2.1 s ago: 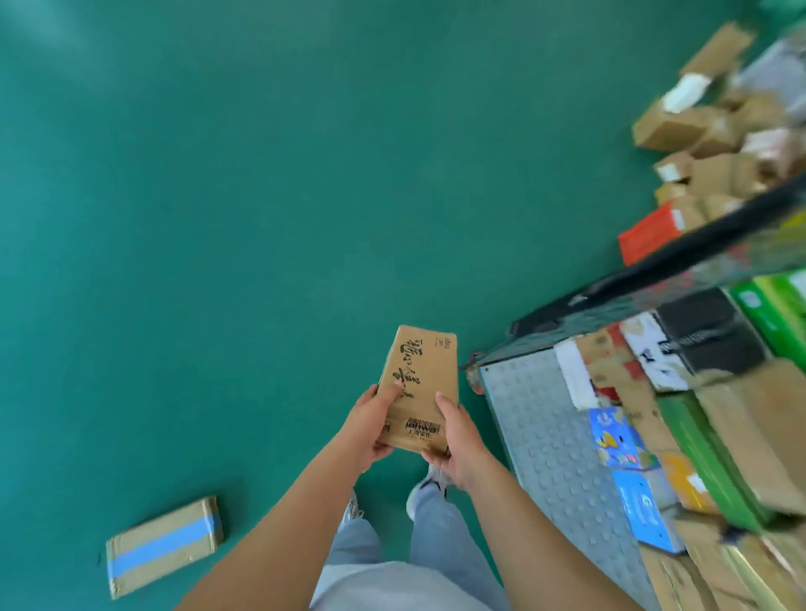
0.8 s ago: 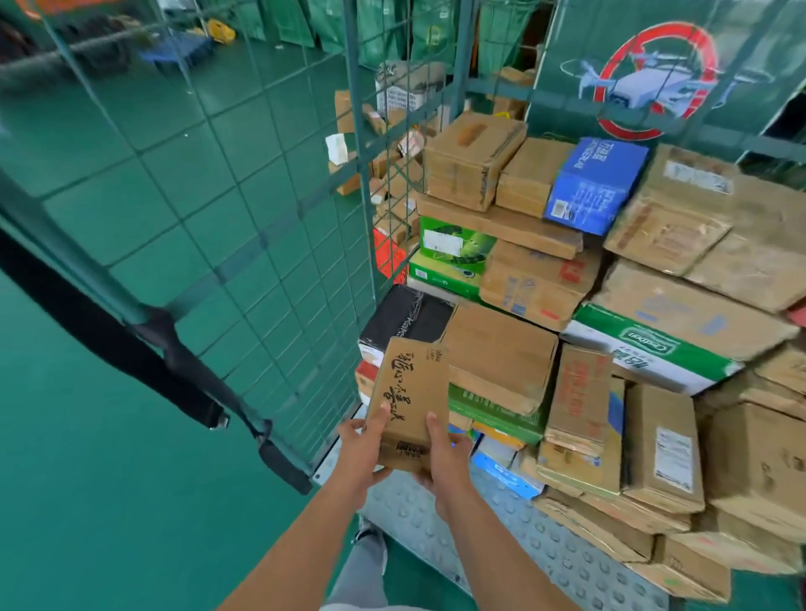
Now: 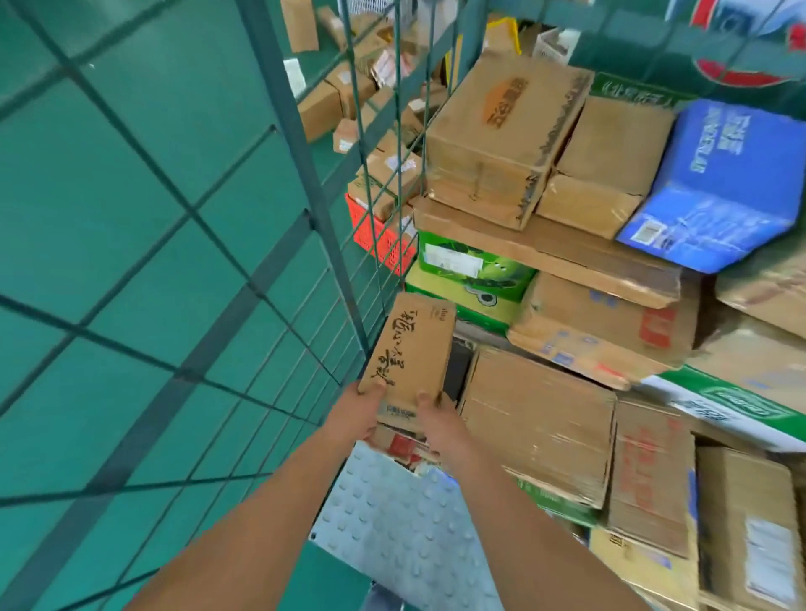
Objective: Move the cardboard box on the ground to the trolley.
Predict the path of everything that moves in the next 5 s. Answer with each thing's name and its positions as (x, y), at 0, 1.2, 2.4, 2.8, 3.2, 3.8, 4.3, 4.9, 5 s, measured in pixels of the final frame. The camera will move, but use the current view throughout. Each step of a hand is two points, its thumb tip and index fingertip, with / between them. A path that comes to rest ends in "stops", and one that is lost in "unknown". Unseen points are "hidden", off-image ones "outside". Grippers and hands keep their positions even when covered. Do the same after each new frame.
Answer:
brown box with black calligraphy: (409, 357) (393, 343) stops
left hand: (383, 385)/(370, 389) outside unknown
right hand: (422, 390)/(434, 392) outside unknown

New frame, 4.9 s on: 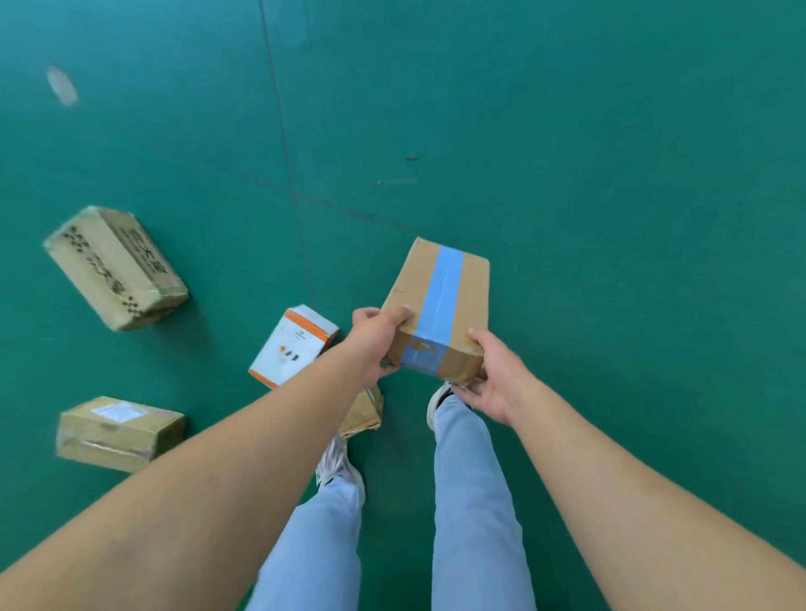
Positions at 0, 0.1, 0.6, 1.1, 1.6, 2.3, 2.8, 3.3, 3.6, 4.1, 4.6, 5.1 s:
brown box with blue tape: (438, 307) (446, 327) outside outside outside outside outside outside outside outside outside outside
left hand: (407, 309)/(388, 316) (412, 328)/(396, 330) outside unknown
right hand: (466, 335)/(463, 344) (479, 357)/(470, 369) outside unknown

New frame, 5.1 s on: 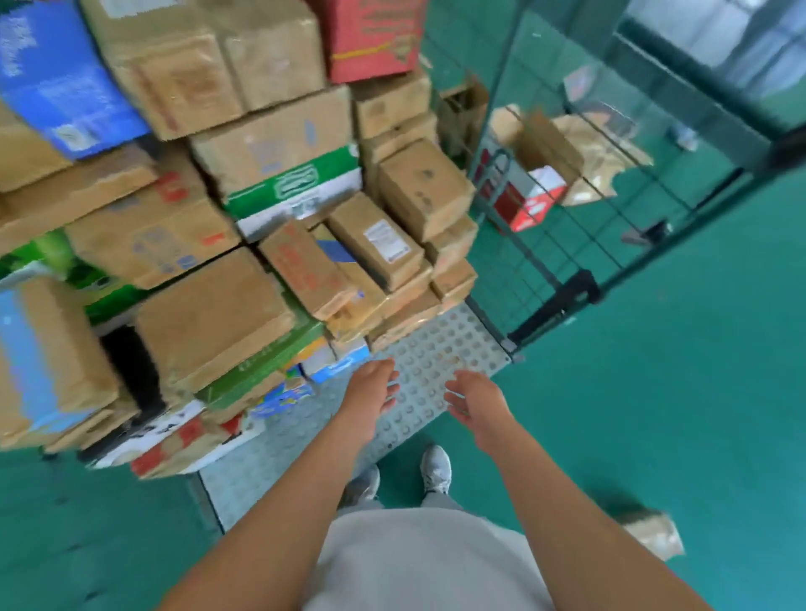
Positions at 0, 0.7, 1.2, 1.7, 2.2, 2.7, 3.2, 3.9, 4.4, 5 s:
narrow brown box with clear tape: (652, 534) (652, 534) (652, 534) (652, 534) (652, 534) (646, 536) (668, 555) outside (660, 517) (365, 403)
left hand: (393, 363)/(398, 368) (545, 467)/(543, 474) outside outside (680, 574)/(664, 563) (632, 541)/(612, 517) (674, 551)/(639, 539) outside/(781, 610) (689, 565)/(645, 552) (364, 447)/(352, 448)
right hand: (459, 380)/(451, 376) (579, 568)/(574, 563) outside outside outside (635, 561)/(630, 566) (677, 569)/(657, 576) outside (721, 570)/(701, 571) (391, 436)/(405, 434)

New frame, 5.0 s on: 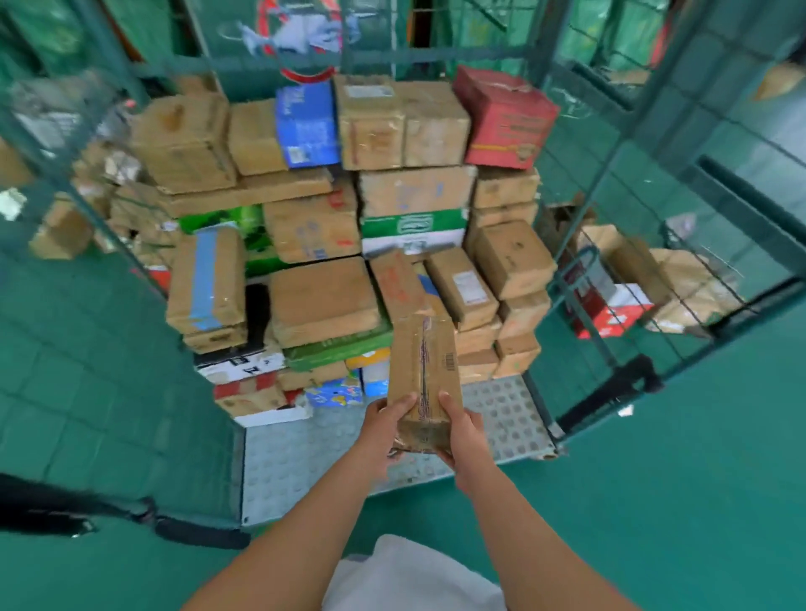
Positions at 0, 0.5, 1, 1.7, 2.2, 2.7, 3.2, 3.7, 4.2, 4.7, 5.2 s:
narrow brown box with clear tape: (423, 379) (340, 328) (276, 272) (258, 269) (267, 287) stops
left hand: (417, 395)/(403, 403) (331, 343)/(320, 362) (269, 282)/(272, 304) (258, 299)/(234, 309) (248, 387)/(238, 394) outside outside outside outside outside outside
right hand: (440, 395)/(448, 409) (357, 333)/(364, 352) (296, 271)/(304, 293) (285, 308)/(279, 300) (282, 374)/(277, 371) outside outside outside outside outside outside

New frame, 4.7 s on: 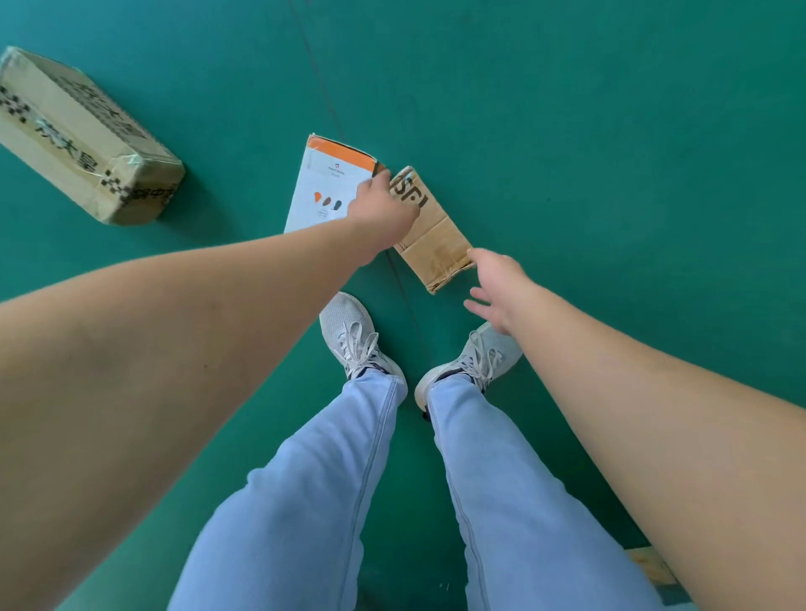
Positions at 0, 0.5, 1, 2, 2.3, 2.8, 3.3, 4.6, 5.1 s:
small brown SF box: (428, 233) (456, 267) outside hidden hidden hidden hidden outside outside
left hand: (410, 202)/(386, 170) (462, 201)/(414, 222) outside/(720, 553) unknown
right hand: (471, 257)/(480, 262) (502, 281)/(497, 312) outside unknown

